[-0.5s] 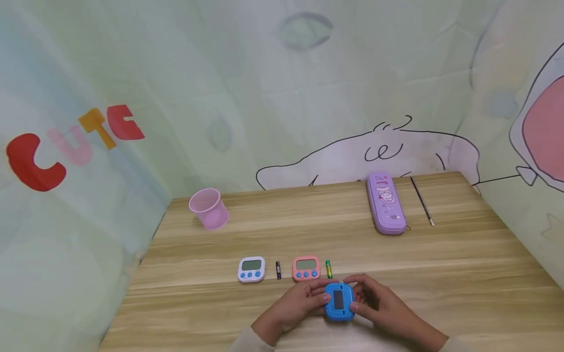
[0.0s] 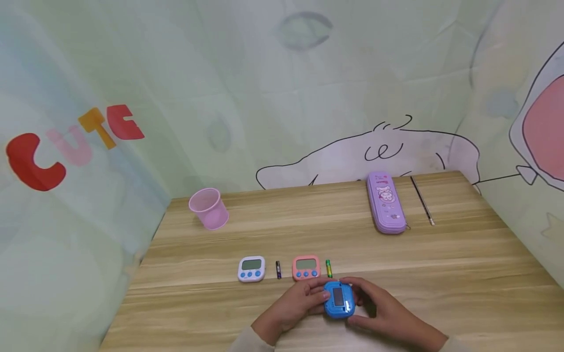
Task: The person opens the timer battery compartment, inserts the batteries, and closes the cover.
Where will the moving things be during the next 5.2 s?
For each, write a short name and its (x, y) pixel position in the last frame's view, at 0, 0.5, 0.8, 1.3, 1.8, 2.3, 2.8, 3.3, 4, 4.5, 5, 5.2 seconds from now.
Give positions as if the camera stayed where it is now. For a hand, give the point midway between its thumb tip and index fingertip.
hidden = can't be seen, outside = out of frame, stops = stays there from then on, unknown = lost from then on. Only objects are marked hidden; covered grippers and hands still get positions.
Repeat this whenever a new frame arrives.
blue digital timer: (339, 298) (344, 289) (347, 284) (343, 287) (345, 290) (343, 285) (354, 268) (377, 257) (383, 260) stops
left hand: (322, 285) (322, 283) (323, 284) (322, 283) (323, 286) (319, 282) (318, 268) (303, 260) (296, 265) stops
right hand: (332, 296) (337, 289) (342, 292) (338, 293) (338, 285) (336, 282) (347, 265) (369, 255) (376, 258) (375, 259) (375, 253) (376, 250)

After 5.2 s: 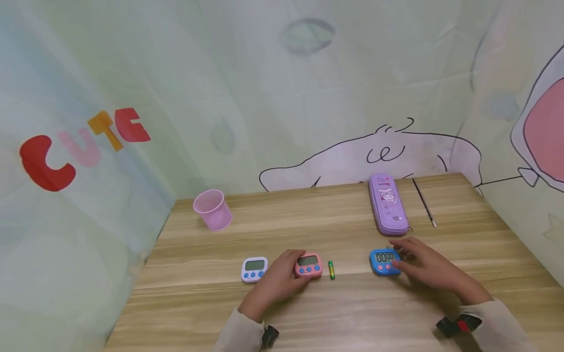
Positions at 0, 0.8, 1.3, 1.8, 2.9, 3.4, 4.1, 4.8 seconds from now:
pink digital timer: (308, 265) (317, 271) (328, 283) (327, 282) (323, 302) stops
left hand: (298, 262) (310, 269) (315, 278) (309, 284) (306, 299) stops
right hand: (378, 251) (326, 275) (320, 283) (321, 287) (315, 299) (314, 297) (316, 293) (316, 293)

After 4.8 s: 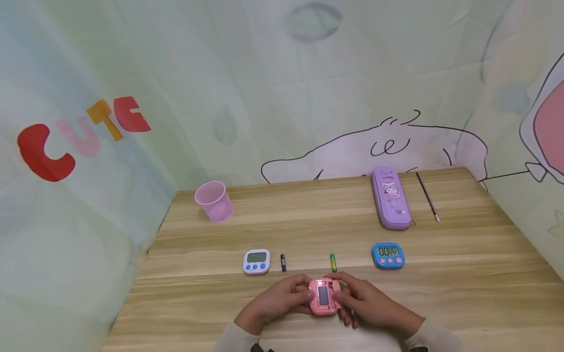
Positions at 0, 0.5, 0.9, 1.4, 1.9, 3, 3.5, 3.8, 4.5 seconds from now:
right hand: (318, 285) (322, 284) (324, 283) (329, 282) (330, 283) (328, 286) (328, 272) (325, 266) (321, 260)

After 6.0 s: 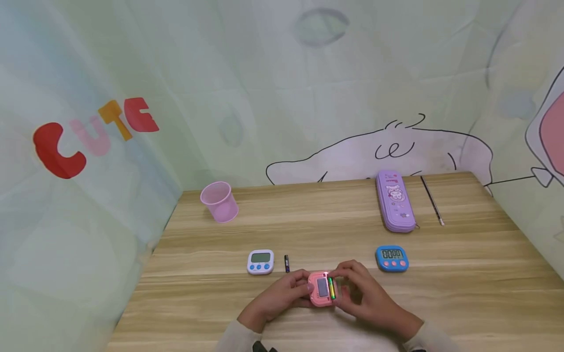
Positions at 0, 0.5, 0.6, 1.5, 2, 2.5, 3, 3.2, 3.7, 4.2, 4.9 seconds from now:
right hand: (320, 287) (319, 285) (320, 283) (319, 284) (320, 285) (320, 284) (330, 286) (332, 292) (333, 297) (333, 286) (324, 279)

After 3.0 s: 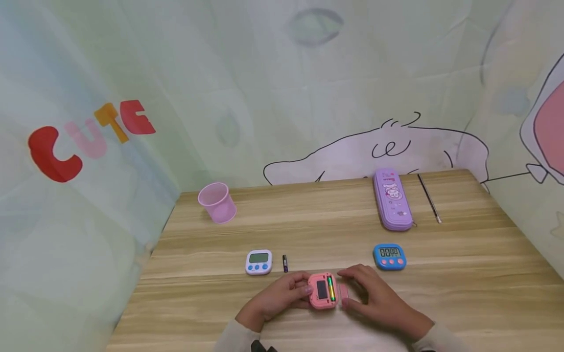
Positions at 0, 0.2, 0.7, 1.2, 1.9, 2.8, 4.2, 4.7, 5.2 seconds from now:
pink digital timer: (323, 290) (322, 290) (322, 290) (322, 289) (322, 290) (322, 289) (321, 287) (321, 283) (321, 277)
pink battery cover: (345, 293) (345, 293) (345, 298) (346, 289) (334, 288) (332, 286) (331, 286) (331, 282) (322, 286)
right hand: (328, 285) (330, 291) (331, 296) (332, 285) (321, 278) (316, 276) stops

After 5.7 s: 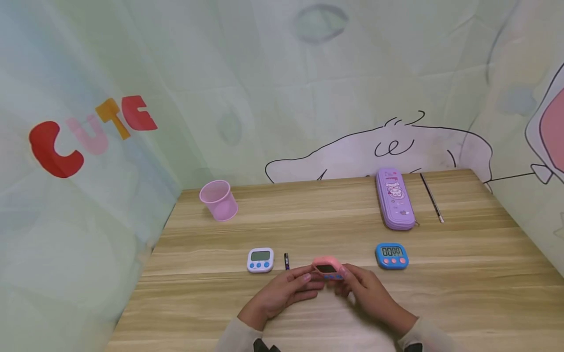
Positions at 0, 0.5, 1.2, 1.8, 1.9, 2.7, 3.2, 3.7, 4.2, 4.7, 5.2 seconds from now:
pink digital timer: (328, 268) (326, 275) (326, 276) (327, 269) (329, 268) (335, 265) (335, 261) stops
white digital timer: (260, 259) (260, 259) (260, 259) (260, 259) (260, 259) (260, 259) (261, 259) (261, 258) (262, 256) (291, 269) (304, 279)
left hand: (304, 270) (305, 274) (304, 273) (304, 267) (299, 264) (256, 253) (255, 256) (254, 256) (256, 255) (281, 264) (291, 273)
right hand: (325, 269) (326, 272) (319, 273) (318, 267) (319, 266) (326, 263) (328, 258) (327, 258) (324, 253) (313, 265) (304, 280)

